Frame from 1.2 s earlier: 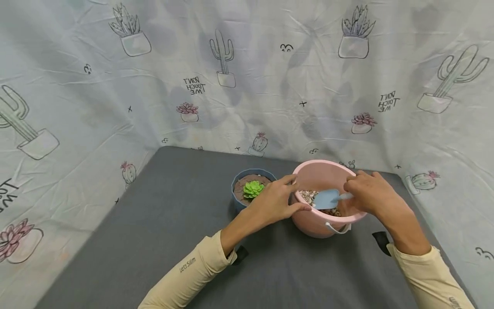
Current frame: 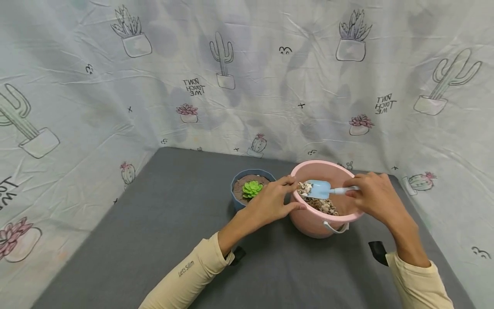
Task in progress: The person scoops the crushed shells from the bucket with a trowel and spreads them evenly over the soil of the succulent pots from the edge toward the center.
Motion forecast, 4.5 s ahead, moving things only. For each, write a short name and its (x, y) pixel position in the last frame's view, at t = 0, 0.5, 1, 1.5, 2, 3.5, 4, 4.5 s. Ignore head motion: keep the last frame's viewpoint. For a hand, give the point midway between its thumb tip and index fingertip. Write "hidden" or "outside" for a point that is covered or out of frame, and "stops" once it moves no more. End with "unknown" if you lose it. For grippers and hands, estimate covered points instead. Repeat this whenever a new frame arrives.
light blue trowel: (330, 191) (340, 185) (322, 177) (273, 178) (260, 177) (345, 185) (335, 191) (325, 188)
left hand: (301, 198) (299, 196) (271, 185) (238, 189) (240, 189) (261, 187) (304, 194) (305, 193)
right hand: (344, 192) (359, 187) (339, 179) (285, 177) (267, 175) (360, 183) (342, 190) (336, 187)

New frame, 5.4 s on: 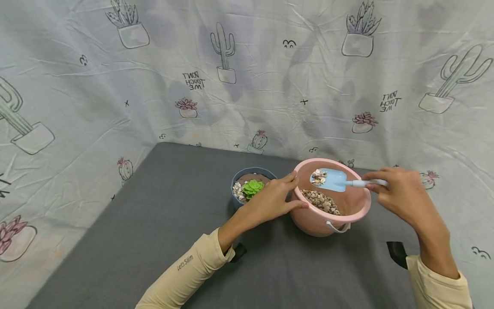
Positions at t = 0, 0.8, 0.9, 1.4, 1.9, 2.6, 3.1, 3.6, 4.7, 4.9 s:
light blue trowel: (345, 183) (272, 174) (267, 174) (263, 163) (318, 154) (343, 187) (333, 192) (330, 189) (306, 174) (282, 173)
left hand: (303, 193) (240, 186) (241, 186) (240, 185) (242, 188) (306, 190) (304, 199) (305, 195) (249, 179) (241, 185)
right hand: (367, 183) (285, 171) (278, 170) (282, 161) (337, 153) (350, 185) (340, 193) (343, 188) (322, 173) (296, 171)

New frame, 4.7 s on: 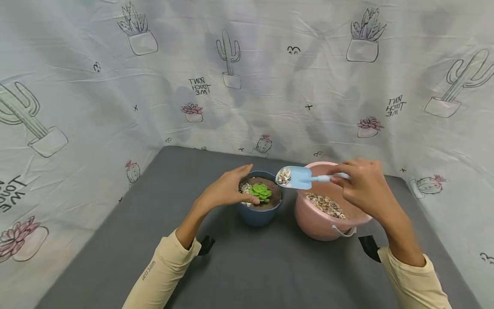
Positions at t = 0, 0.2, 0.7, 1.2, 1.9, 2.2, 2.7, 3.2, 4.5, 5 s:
light blue trowel: (311, 179) (287, 178) (270, 171) (279, 164) (352, 185) (340, 189) (336, 198) (338, 193) (274, 174) (274, 169)
left hand: (254, 183) (246, 189) (246, 191) (245, 193) (285, 187) (311, 193) (311, 194) (311, 193) (244, 192) (245, 192)
right hand: (328, 178) (301, 176) (288, 170) (299, 160) (368, 182) (349, 187) (345, 198) (351, 193) (286, 170) (287, 165)

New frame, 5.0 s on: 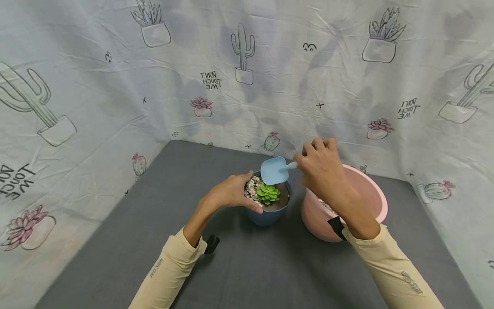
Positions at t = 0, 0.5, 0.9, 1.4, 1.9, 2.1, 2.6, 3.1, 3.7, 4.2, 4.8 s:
light blue trowel: (287, 167) (344, 162) (364, 192) (352, 196) (350, 198) (349, 197) (357, 192) (367, 190) (339, 178) (292, 172) (302, 164)
left hand: (255, 189) (256, 190) (306, 189) (323, 196) (325, 196) (325, 195) (325, 196) (323, 196) (270, 185) (259, 190) (260, 192)
right hand: (301, 163) (364, 163) (377, 190) (359, 196) (356, 203) (361, 197) (371, 191) (387, 190) (358, 178) (303, 170) (323, 163)

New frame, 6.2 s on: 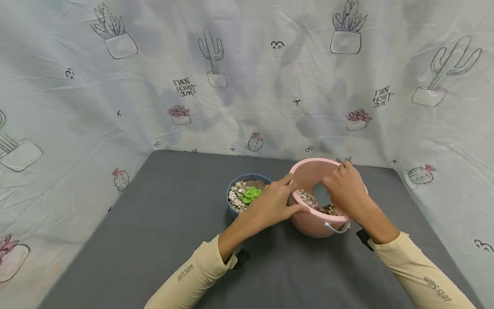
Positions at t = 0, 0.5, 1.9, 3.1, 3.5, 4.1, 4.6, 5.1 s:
light blue trowel: (326, 191) (322, 192) (335, 176) (261, 166) (260, 165) (328, 163) (326, 191) (326, 192)
left hand: (302, 200) (302, 200) (262, 186) unknown
right hand: (335, 189) (332, 195) (357, 173) (280, 169) (274, 161) (347, 161) (333, 187) (332, 191)

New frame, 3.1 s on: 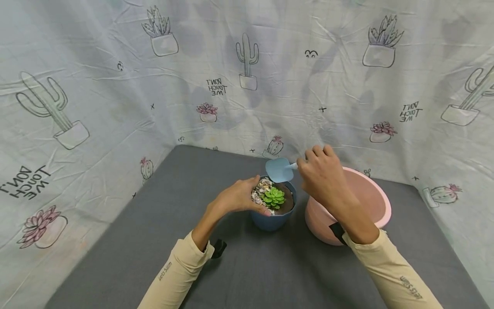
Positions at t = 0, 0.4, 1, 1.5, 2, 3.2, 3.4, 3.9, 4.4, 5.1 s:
light blue trowel: (291, 167) (290, 165) (358, 168) (350, 197) (349, 198) (366, 192) (370, 187) (332, 180) (302, 177) (300, 167)
right hand: (310, 171) (304, 162) (377, 169) (358, 194) (356, 197) (384, 189) (389, 185) (350, 176) (316, 176) (314, 163)

